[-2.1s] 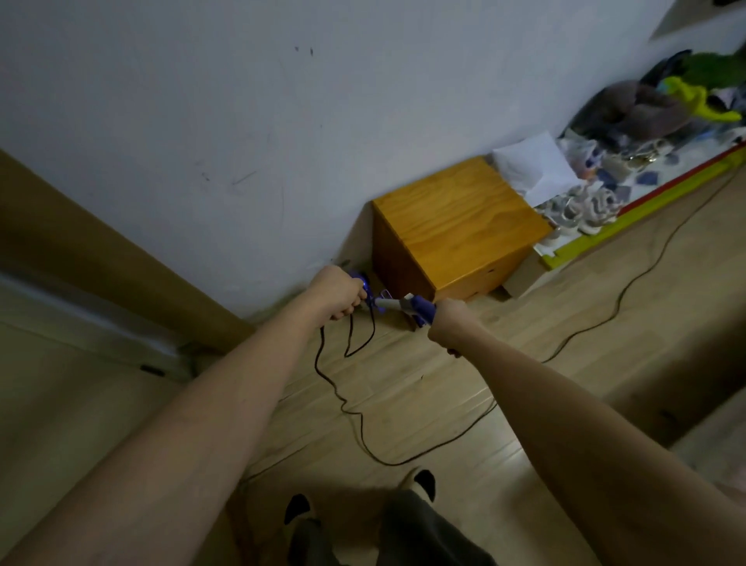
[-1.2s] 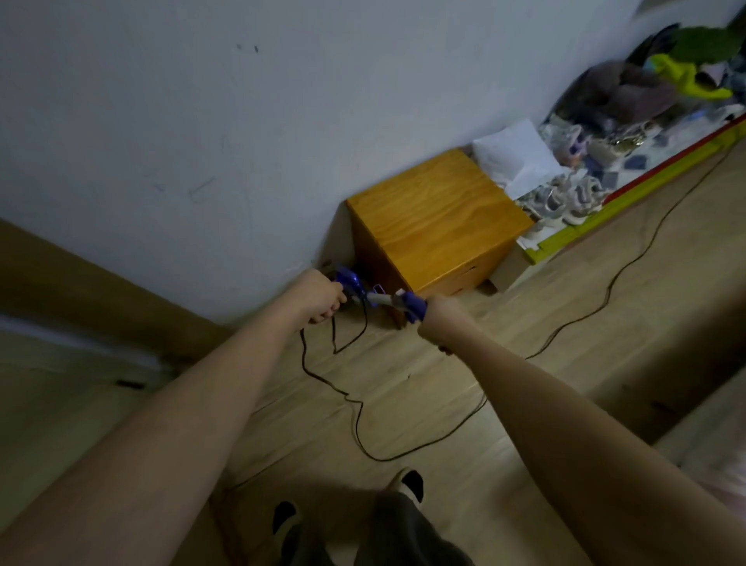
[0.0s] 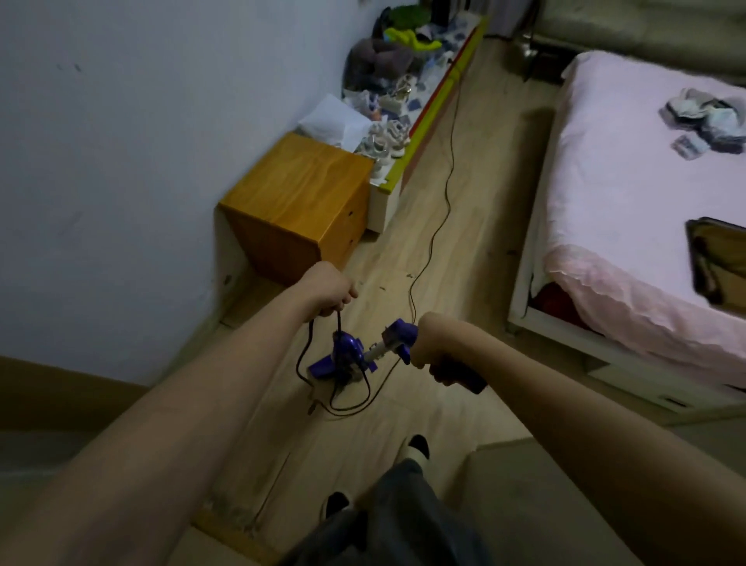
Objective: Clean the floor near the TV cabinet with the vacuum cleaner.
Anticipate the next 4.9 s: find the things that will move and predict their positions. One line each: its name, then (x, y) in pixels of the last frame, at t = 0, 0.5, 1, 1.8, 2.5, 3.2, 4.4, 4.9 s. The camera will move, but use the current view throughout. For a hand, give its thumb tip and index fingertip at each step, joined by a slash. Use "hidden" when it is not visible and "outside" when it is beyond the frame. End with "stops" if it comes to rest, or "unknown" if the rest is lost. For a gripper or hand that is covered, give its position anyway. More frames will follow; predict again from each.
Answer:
blue stick vacuum cleaner: (378, 350) (374, 373) (367, 346) (382, 309) (388, 203) (405, 208) (334, 222) (347, 198)
black power cord: (326, 406) (325, 401) (323, 399) (315, 376) (368, 264) (375, 268) (276, 244) (278, 222)
left hand: (349, 285)/(357, 298) (350, 305)/(357, 317) (339, 314)/(346, 327) (325, 274)/(333, 290) (361, 202)/(366, 211) (369, 199)/(374, 211) (318, 182)/(318, 192) (315, 160)/(318, 173)
right hand: (415, 361)/(420, 349) (363, 393)/(377, 382) (351, 375)/(359, 372) (366, 337)/(379, 335) (369, 214)/(377, 218) (382, 225)/(390, 229) (313, 242)/(324, 246) (330, 217)/(338, 222)

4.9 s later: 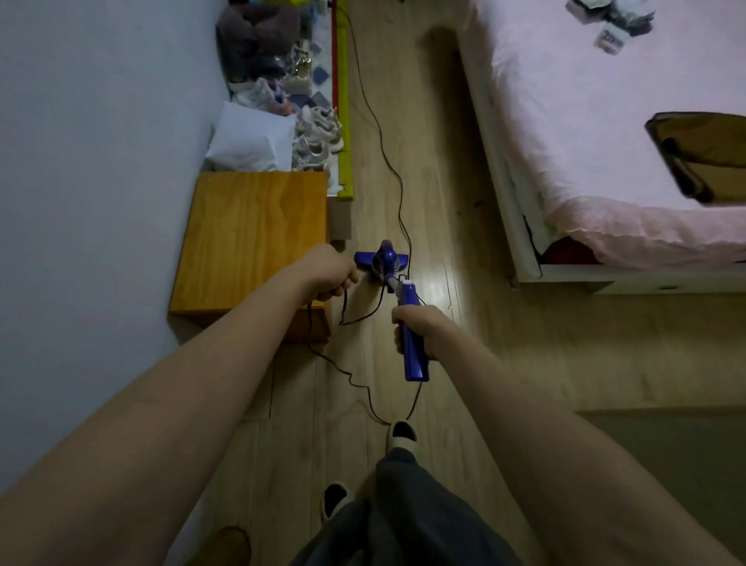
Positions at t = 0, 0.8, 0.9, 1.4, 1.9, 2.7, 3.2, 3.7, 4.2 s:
blue stick vacuum cleaner: (397, 286) (404, 297) (408, 312) (418, 317) (431, 289) (472, 331) (461, 322) (446, 389) (434, 344)
black power cord: (349, 376) (347, 385) (348, 394) (353, 411) (384, 410) (426, 422) (438, 431) (404, 461) (373, 462)
left hand: (353, 267)/(359, 279) (353, 272)/(358, 288) (359, 278)/(365, 294) (366, 292)/(371, 308) (364, 308)/(375, 322) (435, 302)/(437, 317) (435, 311)/(438, 323) (410, 333)/(411, 346) (388, 326)/(391, 339)
right hand: (390, 321)/(400, 321) (405, 332)/(418, 327) (408, 340)/(419, 337) (432, 354)/(442, 346) (446, 337)/(454, 322) (494, 347)/(504, 340) (481, 370)/(487, 351) (434, 414)/(446, 400) (430, 383)/(445, 376)

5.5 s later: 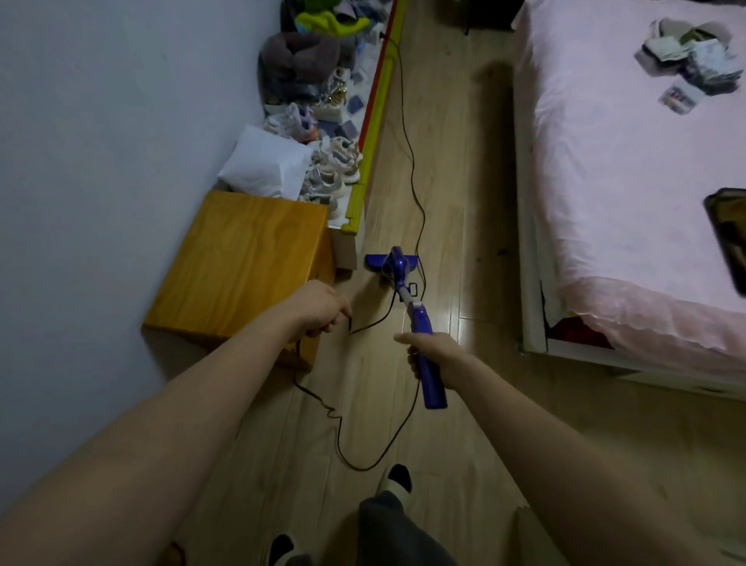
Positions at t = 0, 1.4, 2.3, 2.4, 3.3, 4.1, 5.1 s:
blue stick vacuum cleaner: (407, 299) (520, 322) (489, 330) (477, 333) (439, 388) (442, 372) (435, 348)
black power cord: (332, 412) (471, 420) (446, 363) (434, 348) (409, 410) (396, 381) (367, 343)
left hand: (344, 300)/(351, 314) (561, 363)/(530, 356) (445, 341)/(450, 353) (427, 335)/(431, 348) (403, 427)/(402, 408) (396, 386)/(391, 390) (375, 324)/(364, 339)
right hand: (395, 341)/(408, 347) (524, 397)/(526, 389) (465, 394)/(473, 390) (452, 399)/(460, 395) (418, 436)/(421, 439) (418, 425)/(420, 433) (419, 397)/(443, 401)

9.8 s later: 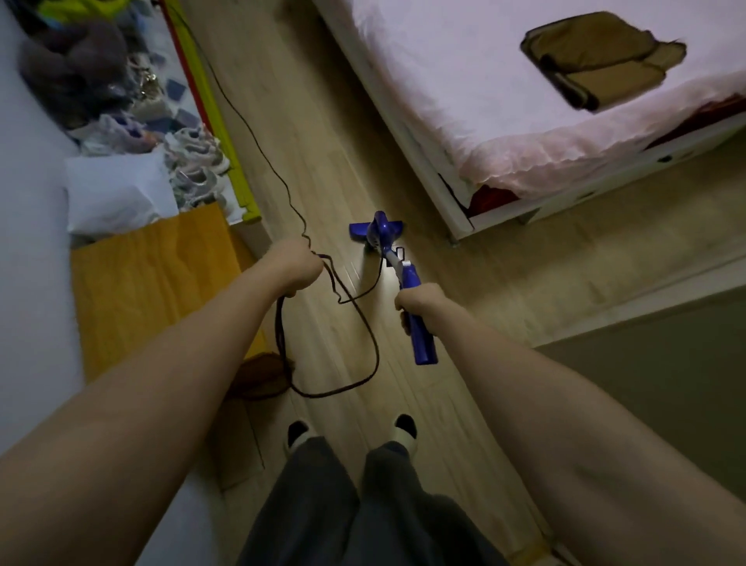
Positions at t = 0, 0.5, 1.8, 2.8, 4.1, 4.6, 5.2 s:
blue stick vacuum cleaner: (397, 264) (376, 240) (318, 242) (336, 280) (329, 317) (336, 321) (392, 195)
black power cord: (336, 280) (300, 244) (223, 285) (265, 291) (280, 300) (277, 306) (351, 212)
left hand: (313, 260)/(309, 268) (297, 209)/(288, 220) (248, 237)/(232, 248) (262, 247)/(251, 256) (293, 252)/(287, 259) (285, 256)/(284, 266) (344, 181)/(339, 189)
right hand: (395, 307)/(414, 298) (377, 284)/(397, 278) (339, 243)/(351, 242) (324, 324)/(339, 317) (327, 366)/(342, 364) (335, 393)/(350, 386) (389, 249)/(404, 246)

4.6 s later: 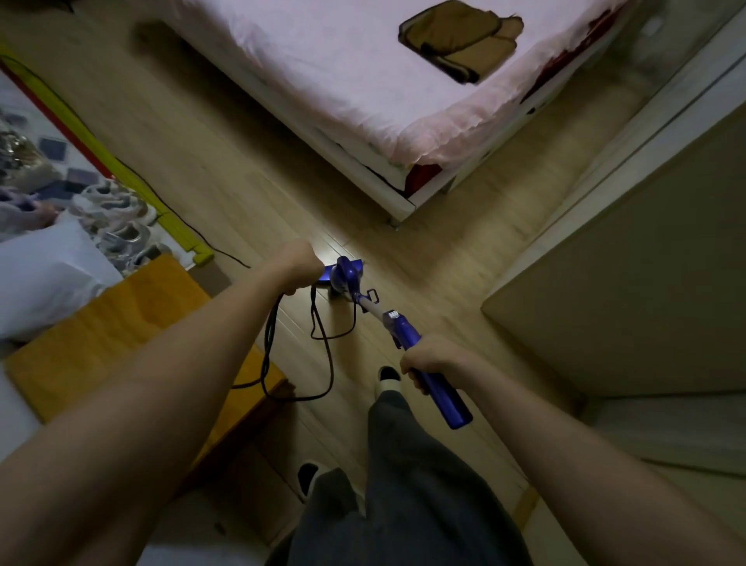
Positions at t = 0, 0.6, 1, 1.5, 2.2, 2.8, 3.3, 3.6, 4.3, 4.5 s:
blue stick vacuum cleaner: (375, 309) (365, 188) (357, 151) (358, 174) (447, 236) (356, 156) (318, 122) (325, 130) (404, 202) (384, 193)
black power cord: (317, 315) (344, 212) (331, 198) (335, 221) (412, 275) (341, 199) (320, 190) (327, 184) (362, 262) (366, 258)
left hand: (310, 267)/(310, 276) (328, 186)/(326, 194) (313, 171)/(308, 184) (312, 196)/(309, 212) (389, 229)/(386, 242) (320, 171)/(314, 183) (296, 168)/(293, 181) (306, 177)/(303, 193) (331, 240)/(333, 252) (337, 234)/(334, 252)
right hand: (402, 369)/(410, 359) (382, 236)/(391, 230) (368, 190)/(379, 185) (358, 213)/(365, 204) (484, 252)/(483, 248) (389, 191)/(391, 182) (346, 148)/(347, 143) (349, 159)/(351, 153) (431, 224)/(430, 214) (412, 217)/(411, 207)

